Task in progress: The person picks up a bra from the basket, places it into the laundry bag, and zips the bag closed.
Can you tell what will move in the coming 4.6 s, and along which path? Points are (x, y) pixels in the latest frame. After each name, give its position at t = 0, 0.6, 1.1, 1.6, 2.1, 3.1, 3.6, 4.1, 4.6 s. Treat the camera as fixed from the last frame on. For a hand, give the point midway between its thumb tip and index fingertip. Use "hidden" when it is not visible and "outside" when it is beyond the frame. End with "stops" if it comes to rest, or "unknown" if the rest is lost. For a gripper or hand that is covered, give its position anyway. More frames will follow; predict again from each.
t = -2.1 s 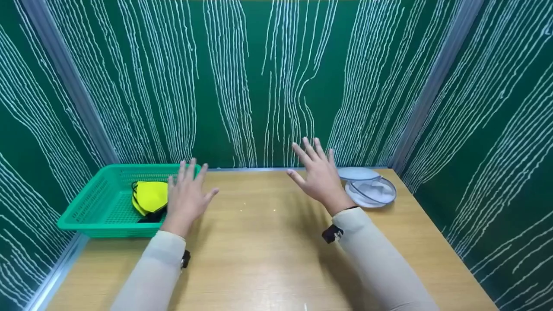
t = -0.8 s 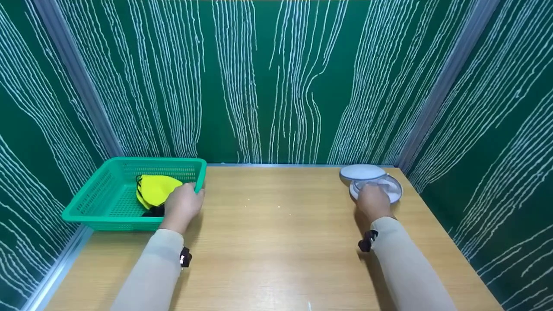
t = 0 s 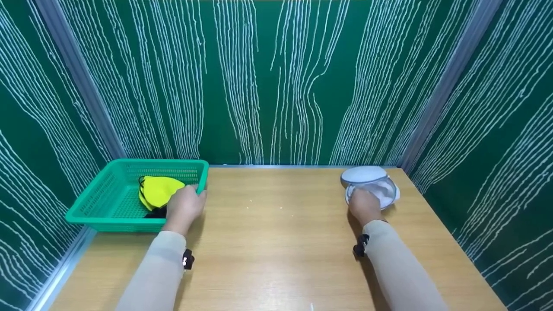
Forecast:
white mesh laundry bag: (372, 185) (365, 187) (356, 189) (348, 191) (343, 190) (324, 194) (313, 196) (303, 198) (294, 199)
right hand: (365, 199) (356, 201) (345, 199) (337, 205) (331, 204) (312, 210) (299, 211) (289, 213) (282, 214)

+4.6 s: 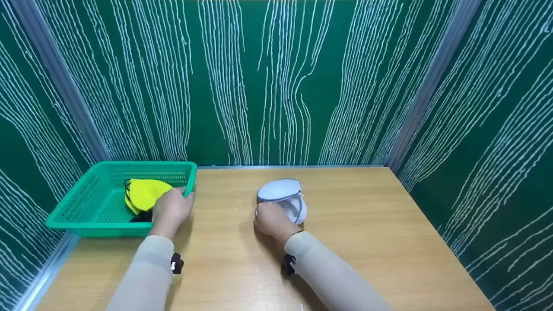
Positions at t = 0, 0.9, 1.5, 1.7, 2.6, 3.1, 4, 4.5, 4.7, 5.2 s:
white mesh laundry bag: (282, 200) (278, 202) (273, 208) (274, 208) (274, 207) (271, 208) stops
yellow bra with black straps: (144, 197) (144, 197) (144, 197) (144, 197) (143, 190) (146, 196) (153, 198) (160, 190) (160, 191) (166, 198)
left hand: (201, 188) (201, 188) (193, 190) (179, 188) (166, 212) (168, 212) (165, 205) (166, 191) (164, 189) (176, 206)
right hand: (270, 215) (262, 215) (285, 191) (298, 187) (309, 203) (301, 208) (304, 206) stops

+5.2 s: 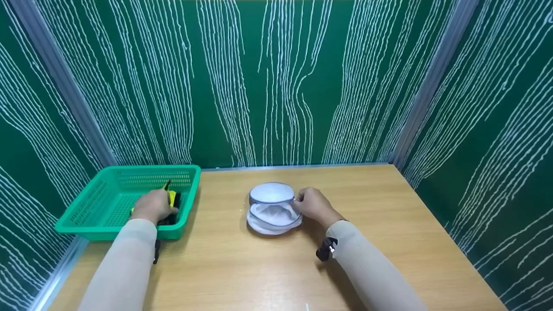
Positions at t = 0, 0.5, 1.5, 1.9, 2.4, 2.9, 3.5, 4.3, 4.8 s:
yellow bra with black straps: (171, 202) (166, 198) (180, 163) (221, 158) (265, 186) (273, 215) (267, 216) (265, 211) (264, 208)
left hand: (182, 209) (174, 205) (183, 152) (219, 145) (263, 174) (280, 202) (268, 215) (267, 200) (250, 204)
right hand: (307, 204) (309, 203) (305, 202) (303, 202) (301, 203) (295, 199) (297, 193) (296, 194) (294, 188)

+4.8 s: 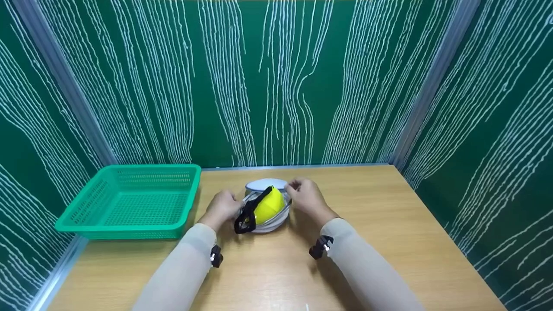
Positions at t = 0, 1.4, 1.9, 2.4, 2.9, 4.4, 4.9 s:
left hand: (251, 204) (269, 192) (260, 196) (265, 194) (265, 202) (253, 190) (258, 191)

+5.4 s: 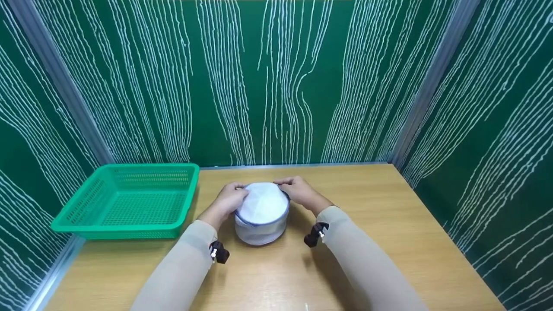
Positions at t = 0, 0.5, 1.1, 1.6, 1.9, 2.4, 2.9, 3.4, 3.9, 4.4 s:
left hand: (258, 187) (268, 180) (274, 183) (272, 184) (269, 181) (260, 182) (257, 182) (270, 175) (275, 180) (272, 180)

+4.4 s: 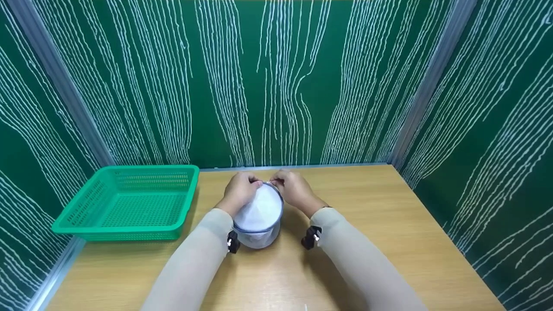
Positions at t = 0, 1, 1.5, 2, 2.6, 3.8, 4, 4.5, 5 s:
left hand: (271, 181) (262, 182) (252, 183) (252, 180) (273, 181) (254, 184) (253, 184) (251, 186) (270, 182)

